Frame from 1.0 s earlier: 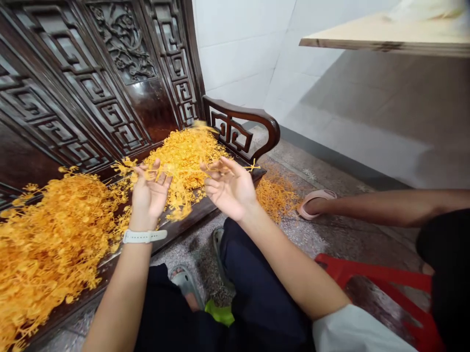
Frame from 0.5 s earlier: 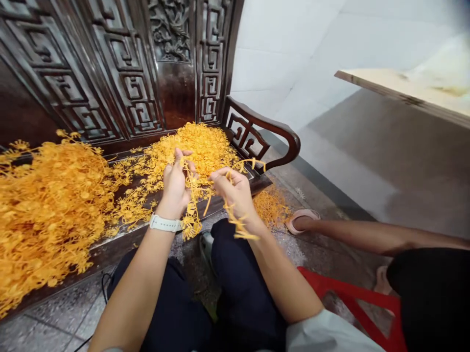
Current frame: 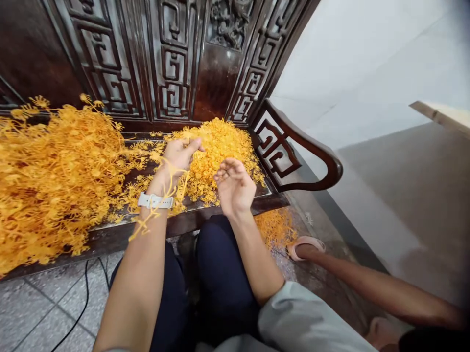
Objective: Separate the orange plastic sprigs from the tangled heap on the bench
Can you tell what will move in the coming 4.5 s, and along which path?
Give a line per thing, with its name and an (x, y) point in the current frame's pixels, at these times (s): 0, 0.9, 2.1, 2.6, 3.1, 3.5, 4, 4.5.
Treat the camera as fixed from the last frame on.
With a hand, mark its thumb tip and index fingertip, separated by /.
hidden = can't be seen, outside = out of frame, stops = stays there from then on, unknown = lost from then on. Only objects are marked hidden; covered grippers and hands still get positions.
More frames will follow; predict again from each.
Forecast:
orange plastic branching sprig: (169, 181) (197, 177) (197, 172) (197, 165) (176, 156) (178, 158) (177, 157) (196, 169)
left hand: (208, 134)/(201, 151) (206, 149)/(190, 164) (208, 168)/(199, 170) (201, 160)/(193, 164) (184, 127)/(180, 140) (191, 130)/(185, 145) (187, 130)/(182, 141) (218, 157)/(211, 154)
right hand: (228, 173)/(228, 162) (196, 165)/(201, 176) (206, 165)/(204, 169) (194, 175)/(202, 176) (167, 331)/(158, 308) (221, 170)/(208, 176) (222, 166)/(217, 178) (199, 168)/(194, 174)

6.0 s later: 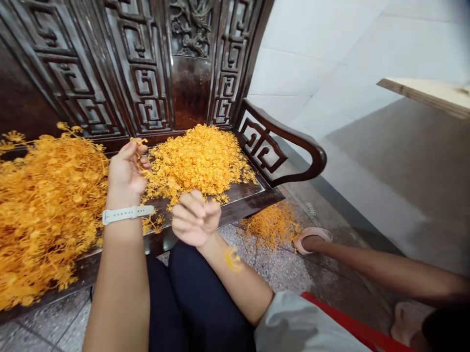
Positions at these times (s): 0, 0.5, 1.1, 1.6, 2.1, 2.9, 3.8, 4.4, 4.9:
orange plastic branching sprig: (141, 160) (145, 163) (149, 167) (149, 167) (183, 170) (149, 176) (179, 178) (145, 161) (176, 181)
small orange plastic floret: (232, 258) (244, 320) (277, 255) (307, 193) hidden hidden hidden hidden hidden
right hand: (204, 207)/(201, 213) (187, 196)/(188, 200) outside/(233, 351) (324, 200)/(280, 204) (190, 196)/(195, 184) (158, 243)/(159, 245) (180, 185)/(185, 196) (214, 182)/(195, 183) (190, 187)/(193, 194)

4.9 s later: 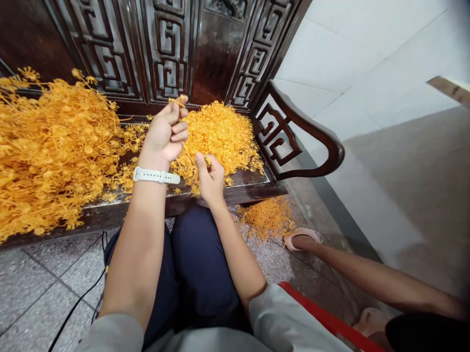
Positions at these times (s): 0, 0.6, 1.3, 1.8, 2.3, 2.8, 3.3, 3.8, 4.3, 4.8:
orange plastic branching sprig: (185, 147) (216, 160) (204, 152) (214, 159) (165, 136) (194, 155) (215, 145) (217, 159) (227, 154) (225, 176)
left hand: (185, 96)/(192, 101) (218, 147)/(215, 152) (199, 150)/(196, 152) (202, 145)/(204, 149) (173, 117)/(168, 125) (190, 118)/(185, 124) (219, 148)/(211, 151) (229, 155)/(199, 163) (232, 145)/(217, 159) (249, 148)/(227, 165)
right hand: (199, 154)/(199, 164) (248, 151)/(230, 162) (225, 148)/(210, 155) (226, 171)/(218, 166) (226, 146)/(226, 135) (212, 149)/(215, 144) (239, 120)/(223, 120) (230, 128)/(226, 141) (233, 133)/(227, 141) (239, 136)/(235, 144)

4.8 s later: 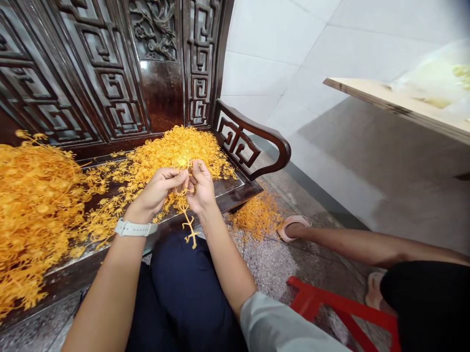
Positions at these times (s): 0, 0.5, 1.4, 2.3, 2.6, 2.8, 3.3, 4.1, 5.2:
orange plastic branching sprig: (187, 200) (196, 202) (185, 192) (158, 192) (156, 183) (154, 180) (186, 175) (186, 214) (191, 221)
left hand: (195, 173)/(185, 190) (206, 173)/(184, 190) (184, 157)/(177, 185) (151, 140)/(147, 172) (159, 147)/(158, 159) (166, 159)/(157, 153) (186, 178)/(176, 172) (211, 189)/(187, 207) (169, 156)/(169, 197)
right hand: (191, 161)/(191, 168) (191, 163)/(193, 169) (187, 159)/(191, 172) (186, 159)/(186, 170) (191, 159)/(189, 159) (187, 163)/(190, 161) (189, 153)/(188, 157) (210, 147)/(198, 164) (195, 154)/(192, 176)

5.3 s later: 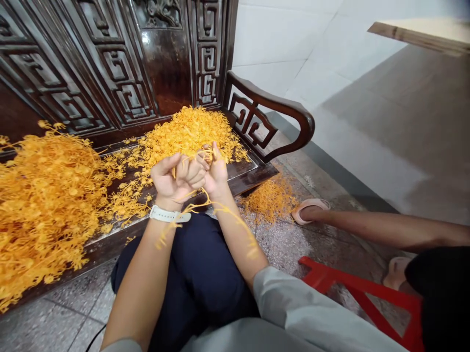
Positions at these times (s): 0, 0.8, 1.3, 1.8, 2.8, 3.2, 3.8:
orange plastic branching sprig: (206, 198) (156, 158) (176, 134) (196, 153) (245, 160) (248, 149) (243, 164)
left hand: (167, 133)/(173, 175) (105, 130)/(130, 156) (160, 137)/(172, 133) (185, 141)/(191, 132) (132, 137)/(135, 140) stops
right hand: (216, 133)/(207, 153) (200, 148)/(203, 147) (188, 162)/(200, 151) (206, 158)/(206, 150) (260, 143)/(253, 155) (247, 152)/(247, 152) (244, 153)/(242, 155)

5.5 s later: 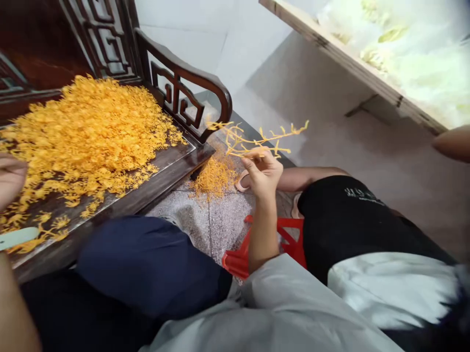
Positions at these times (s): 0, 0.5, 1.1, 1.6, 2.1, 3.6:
orange plastic branching sprig: (253, 142) (256, 159) hidden hidden hidden hidden
right hand: (241, 159)/(244, 159) (252, 165)/(253, 171) (235, 173)/(232, 176) (132, 225)/(131, 226) (37, 246)/(43, 246) (145, 174)/(154, 163)

